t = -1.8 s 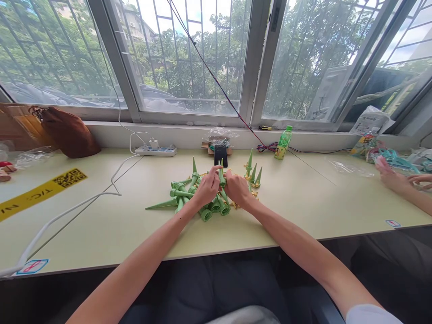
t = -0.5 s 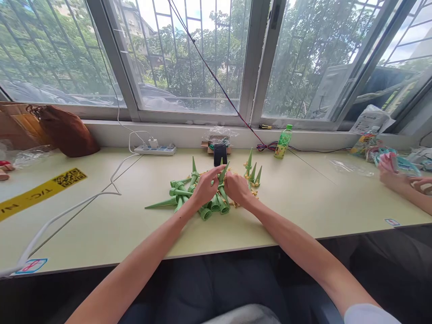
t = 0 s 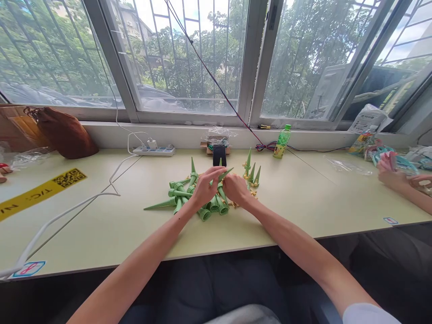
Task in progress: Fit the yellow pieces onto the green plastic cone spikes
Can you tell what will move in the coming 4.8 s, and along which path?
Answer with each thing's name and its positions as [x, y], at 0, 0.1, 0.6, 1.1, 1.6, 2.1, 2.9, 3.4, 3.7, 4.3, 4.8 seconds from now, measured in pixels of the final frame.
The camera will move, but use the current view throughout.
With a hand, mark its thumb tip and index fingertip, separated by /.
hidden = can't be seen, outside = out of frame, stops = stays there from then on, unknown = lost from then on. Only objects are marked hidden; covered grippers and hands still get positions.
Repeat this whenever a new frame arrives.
left hand: [220, 175]/[229, 171] [223, 176]/[230, 172] [227, 176]/[225, 184] [228, 179]/[222, 168] [230, 180]/[222, 174] [227, 181]/[226, 171] [221, 179]/[224, 169] [223, 180]/[225, 167] [224, 176]/[226, 168] stops

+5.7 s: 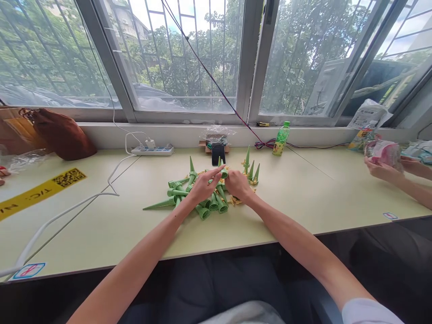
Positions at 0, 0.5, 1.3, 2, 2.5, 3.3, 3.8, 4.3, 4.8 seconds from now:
green plastic cone spike: [224, 175] [220, 170] [218, 165] [220, 165] [221, 168] [217, 174] [219, 172] stops
left hand: [222, 175]/[225, 166] [224, 175]/[220, 176] [219, 170]/[217, 169] [224, 175]/[221, 171] [222, 176]/[222, 169] [216, 167]/[219, 188] [217, 168]/[221, 185] [223, 174]/[218, 185] [223, 177]/[223, 178]
right hand: [228, 176]/[227, 180] [226, 175]/[226, 178] [224, 167]/[222, 173] [227, 165]/[228, 176] [226, 165]/[227, 177] [222, 169]/[225, 179] [222, 169]/[226, 178] [224, 168]/[226, 177] [225, 166]/[227, 178]

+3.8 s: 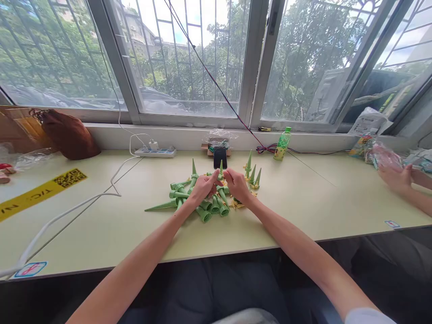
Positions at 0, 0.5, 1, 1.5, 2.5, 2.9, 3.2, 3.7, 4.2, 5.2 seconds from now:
left hand: [220, 172]/[223, 188] [225, 177]/[220, 188] [225, 180]/[225, 181] [225, 177]/[224, 182] [218, 169]/[223, 186] [221, 172]/[225, 184] [225, 177]/[223, 183] [227, 183]/[225, 182] [222, 182]/[229, 178] [222, 171]/[223, 188]

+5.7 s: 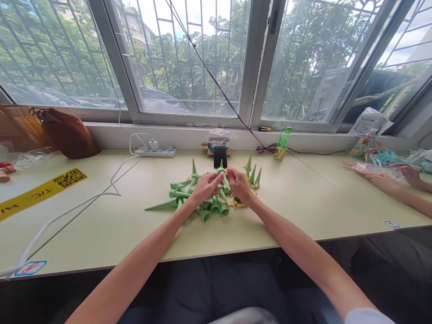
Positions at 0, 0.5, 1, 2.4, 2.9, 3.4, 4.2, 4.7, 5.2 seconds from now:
left hand: [224, 175]/[223, 185] [227, 180]/[225, 180] [225, 180]/[226, 175] [217, 177]/[227, 172] [218, 174]/[227, 171] [221, 173]/[220, 186] [225, 181]/[228, 177] [227, 179]/[225, 171] [223, 173]/[223, 186]

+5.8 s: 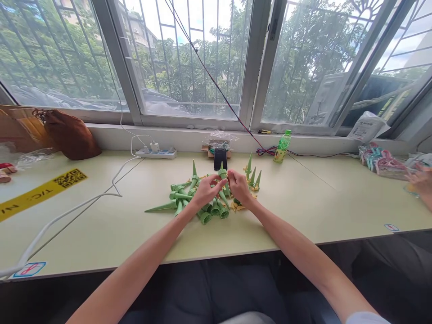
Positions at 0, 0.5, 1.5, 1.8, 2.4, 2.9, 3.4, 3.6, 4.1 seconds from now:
left hand: [228, 182]/[226, 184] [226, 182]/[226, 183] [225, 177]/[225, 173] [218, 171]/[220, 185] [221, 174]/[223, 182] [226, 180]/[226, 181] [226, 183]/[228, 176] [225, 183]/[229, 176] [226, 179]/[229, 176]

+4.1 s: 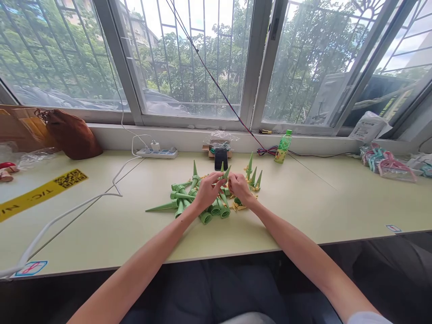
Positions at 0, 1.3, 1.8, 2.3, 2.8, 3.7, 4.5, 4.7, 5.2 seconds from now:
green plastic cone spike: [225, 175] [222, 170] [223, 170] [227, 170] [226, 171] [216, 168] [212, 170] [216, 170] [216, 176]
left hand: [226, 179]/[230, 176] [226, 180]/[227, 184] [226, 182]/[227, 189] [226, 180]/[225, 188] [227, 180]/[225, 188] [222, 174]/[220, 178] [221, 175]/[216, 177] [223, 178]/[219, 181] [223, 181]/[218, 184]
right hand: [228, 172]/[232, 185] [224, 178]/[233, 185] [221, 180]/[231, 187] [218, 181]/[232, 185] [218, 181]/[232, 184] [228, 171]/[228, 180] [228, 182]/[223, 181] [226, 185]/[222, 184] [224, 186]/[224, 186]

